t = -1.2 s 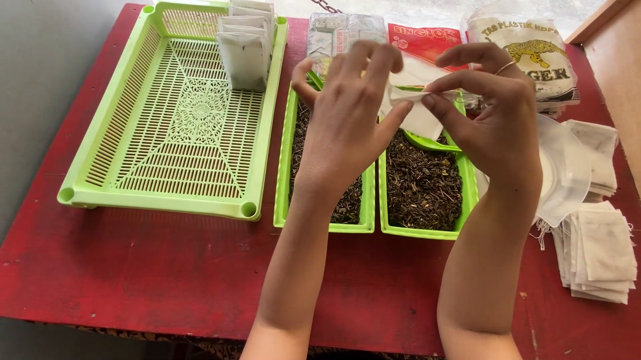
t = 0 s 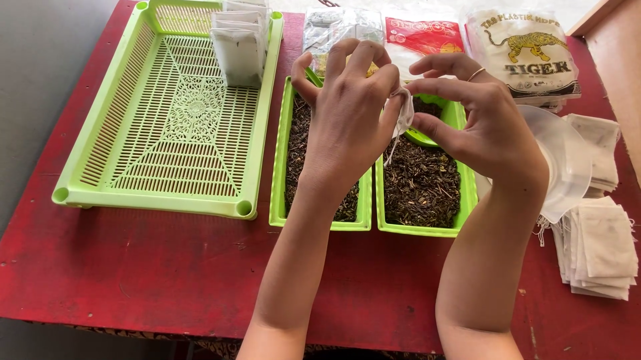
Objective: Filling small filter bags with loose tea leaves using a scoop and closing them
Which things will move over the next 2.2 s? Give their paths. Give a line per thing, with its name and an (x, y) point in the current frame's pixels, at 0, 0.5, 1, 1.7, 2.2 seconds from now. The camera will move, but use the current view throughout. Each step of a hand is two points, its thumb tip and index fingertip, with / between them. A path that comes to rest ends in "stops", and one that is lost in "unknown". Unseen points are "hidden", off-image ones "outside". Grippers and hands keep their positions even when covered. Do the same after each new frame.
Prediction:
small white drawstring filter bag: (403, 111) (408, 106) (409, 115) (402, 113) (408, 97)
left hand: (397, 94)/(390, 99) (391, 95)/(394, 93) (415, 105)/(395, 104) (406, 105)/(385, 105) (444, 134)/(415, 60)
right hand: (408, 118)/(404, 94) (427, 91)/(430, 82) (425, 90)/(430, 84) (413, 108)/(416, 92) (434, 87)/(441, 77)

